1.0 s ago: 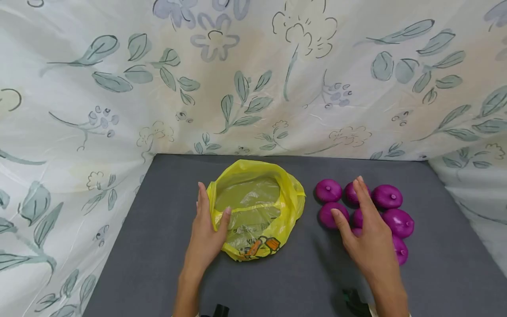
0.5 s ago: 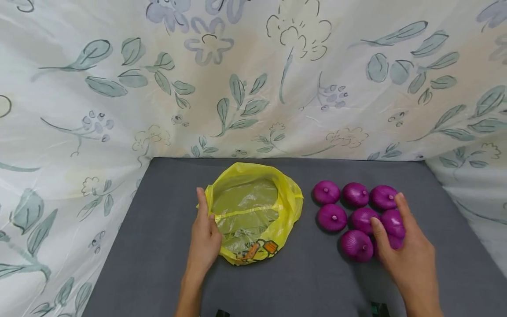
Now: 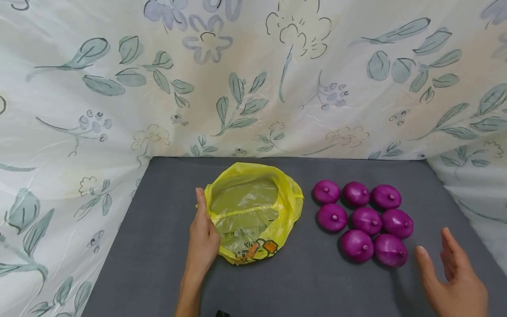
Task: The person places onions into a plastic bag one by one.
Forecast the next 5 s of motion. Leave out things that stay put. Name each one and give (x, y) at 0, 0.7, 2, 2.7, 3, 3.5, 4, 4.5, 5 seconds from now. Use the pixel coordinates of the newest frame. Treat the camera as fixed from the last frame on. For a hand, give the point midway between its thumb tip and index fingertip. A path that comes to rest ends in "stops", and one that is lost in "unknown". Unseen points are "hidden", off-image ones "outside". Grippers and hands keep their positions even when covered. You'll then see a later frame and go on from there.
purple onion: (391, 250) (391, 250) (391, 250) (387, 248) (387, 248) (393, 244) (396, 237) (389, 223) (374, 211)
right hand: (440, 239) (439, 262) (400, 249) (401, 249) (401, 249) (409, 247) (412, 238) (402, 226) (387, 213)

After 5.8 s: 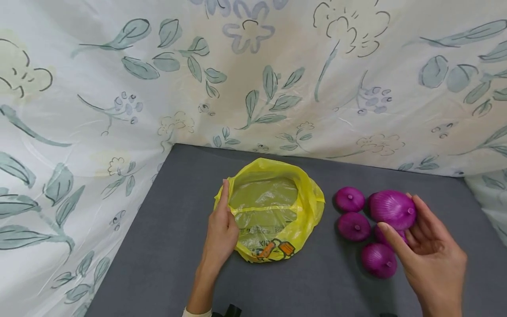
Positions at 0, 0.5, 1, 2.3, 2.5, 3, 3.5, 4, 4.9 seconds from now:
purple onion: (393, 210) (377, 199) (355, 191) (310, 188) (305, 189) (286, 192) (271, 191) (263, 189) (250, 190)
right hand: (400, 212) (384, 199) (363, 193) (314, 187) (309, 189) (291, 193) (272, 192) (264, 190) (249, 191)

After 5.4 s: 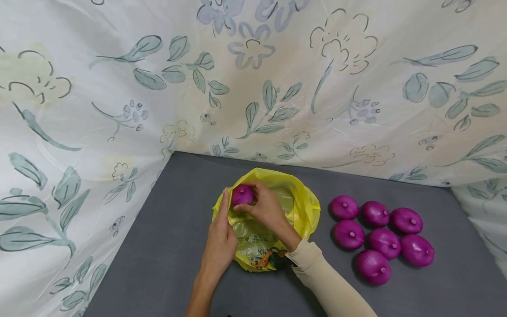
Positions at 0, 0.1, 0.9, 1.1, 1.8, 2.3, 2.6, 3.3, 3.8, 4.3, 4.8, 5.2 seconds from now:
right hand: (240, 197) (239, 197) (242, 195) (248, 191) (284, 183) (331, 185) (356, 187) (411, 198) (429, 211) (438, 229) (424, 245) (411, 258)

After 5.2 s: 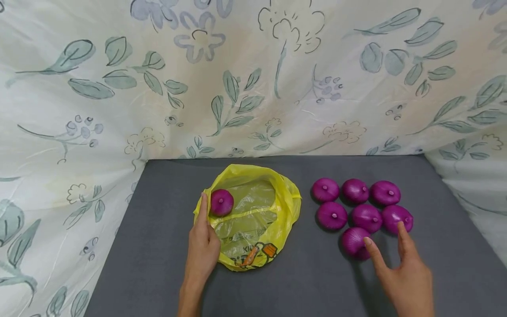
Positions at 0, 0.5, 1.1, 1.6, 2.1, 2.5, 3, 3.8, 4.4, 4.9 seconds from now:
purple onion: (356, 243) (356, 243) (356, 243) (355, 245) (351, 244) (349, 236) (333, 230) (320, 228) (309, 226) (296, 223)
right hand: (390, 232) (377, 241) (367, 243) (364, 242) (358, 243) (355, 235) (339, 229) (327, 227) (318, 223) (305, 219)

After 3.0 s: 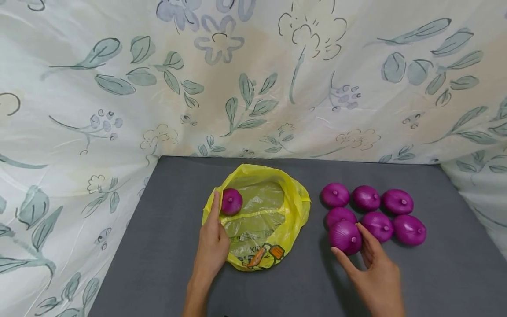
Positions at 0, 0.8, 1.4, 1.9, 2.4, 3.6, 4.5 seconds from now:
purple onion: (345, 237) (334, 234) (325, 230) (312, 224) (306, 222) (302, 209) (288, 201)
right hand: (348, 236) (336, 232) (327, 228) (315, 223) (310, 221) (306, 209) (291, 201)

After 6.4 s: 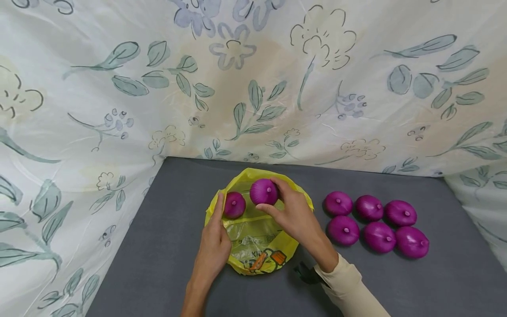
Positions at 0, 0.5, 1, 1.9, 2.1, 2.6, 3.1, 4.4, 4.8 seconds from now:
purple onion: (264, 193) (261, 195) (259, 196) (257, 200) stops
right hand: (264, 194) (261, 195) (259, 196) (258, 200) (257, 200) (256, 200) (259, 201) (306, 200) (347, 209)

